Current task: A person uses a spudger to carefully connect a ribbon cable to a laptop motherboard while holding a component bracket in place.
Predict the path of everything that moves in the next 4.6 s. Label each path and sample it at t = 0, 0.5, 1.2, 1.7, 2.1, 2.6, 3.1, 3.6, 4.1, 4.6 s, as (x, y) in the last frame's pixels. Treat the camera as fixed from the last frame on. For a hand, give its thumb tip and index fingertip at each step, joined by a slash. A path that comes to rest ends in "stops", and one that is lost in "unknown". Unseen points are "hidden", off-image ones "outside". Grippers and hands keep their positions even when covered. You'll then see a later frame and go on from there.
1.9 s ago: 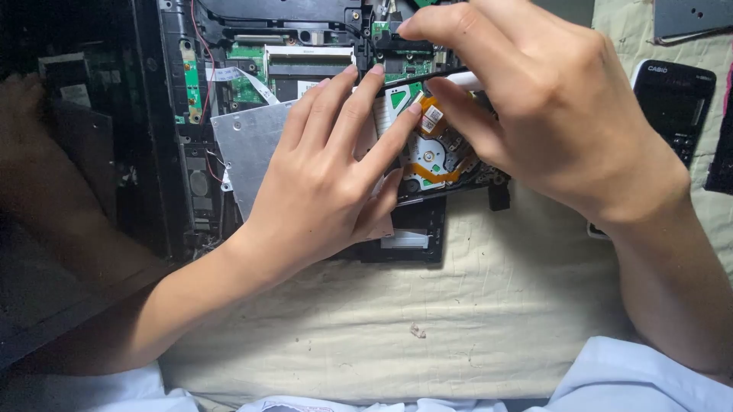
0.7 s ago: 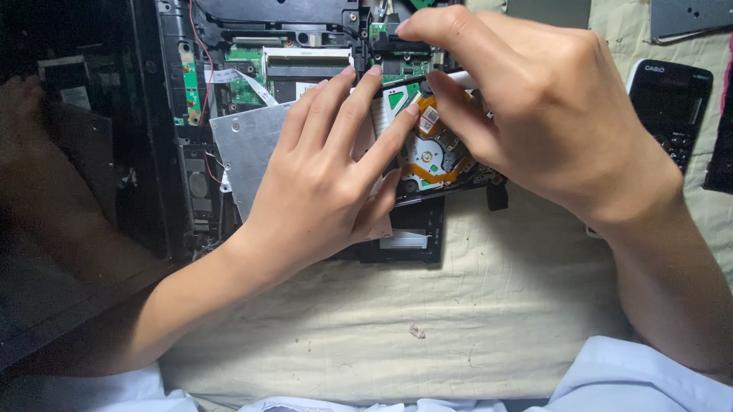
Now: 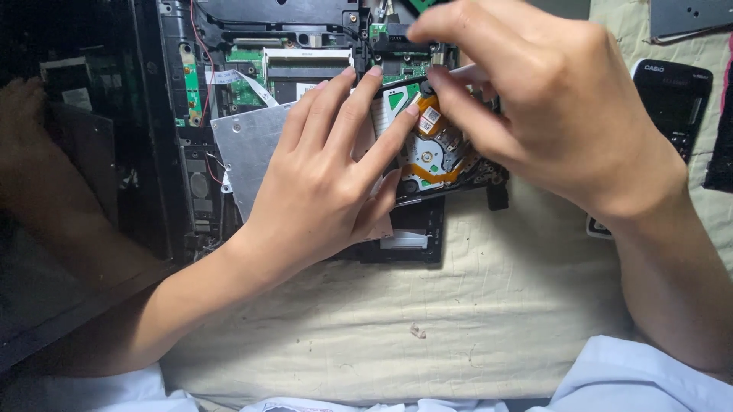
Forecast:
white and silver pen-shaped tool: (467, 74) (512, 102) hidden hidden hidden hidden hidden hidden hidden hidden
left hand: (399, 166)/(412, 108) (395, 165)/(411, 108) (394, 165)/(409, 108) (393, 165)/(411, 105) (391, 165)/(410, 104) (388, 167)/(397, 119) (391, 165)/(410, 104) (396, 163)/(401, 110) stops
right hand: (433, 69)/(422, 41) (463, 106)/(452, 88) (443, 124)/(454, 118) (437, 127)/(433, 110) (434, 126)/(458, 120) (448, 133)/(417, 112) (432, 129)/(452, 121) (434, 145)/(427, 119) (430, 132)/(442, 128) (430, 125)/(445, 130)

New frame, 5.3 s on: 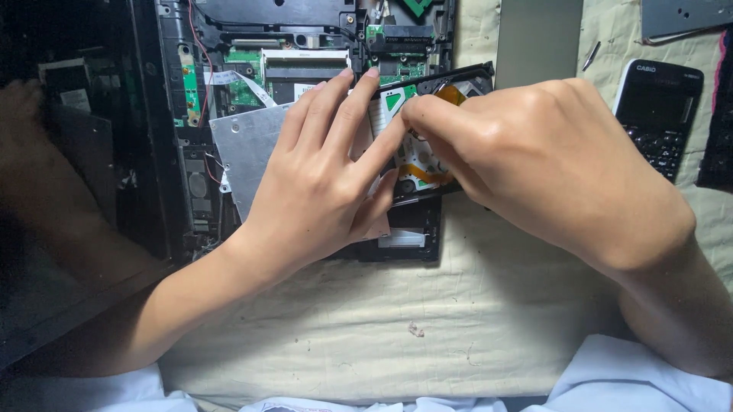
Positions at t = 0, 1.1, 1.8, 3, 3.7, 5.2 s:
orange ribbon cable with white label: (449, 95) (449, 94) (448, 93) (420, 130) (421, 127) (422, 123)
right hand: (439, 123)/(443, 126) (428, 125)/(452, 133) (445, 120)/(443, 130) (446, 132)/(419, 114) (442, 139)/(416, 107) (429, 130)/(427, 113)

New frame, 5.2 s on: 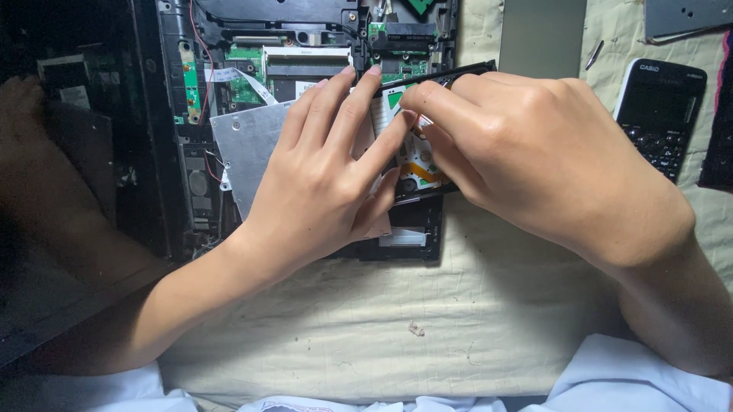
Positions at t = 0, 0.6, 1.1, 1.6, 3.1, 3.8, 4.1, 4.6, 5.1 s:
right hand: (431, 128)/(428, 111) (429, 126)/(434, 116) (428, 125)/(438, 120) stops

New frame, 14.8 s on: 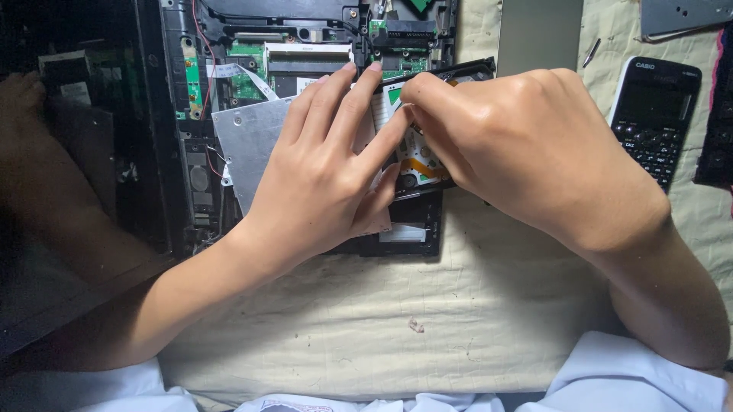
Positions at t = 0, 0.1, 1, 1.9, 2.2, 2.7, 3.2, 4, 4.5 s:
right hand: (422, 106)/(447, 117) (424, 110)/(449, 117) (427, 105)/(452, 120) (424, 111)/(446, 119) (424, 107)/(452, 121) (424, 108)/(455, 122) (429, 105)/(453, 121) (432, 112)/(437, 109) (442, 125)/(414, 98)

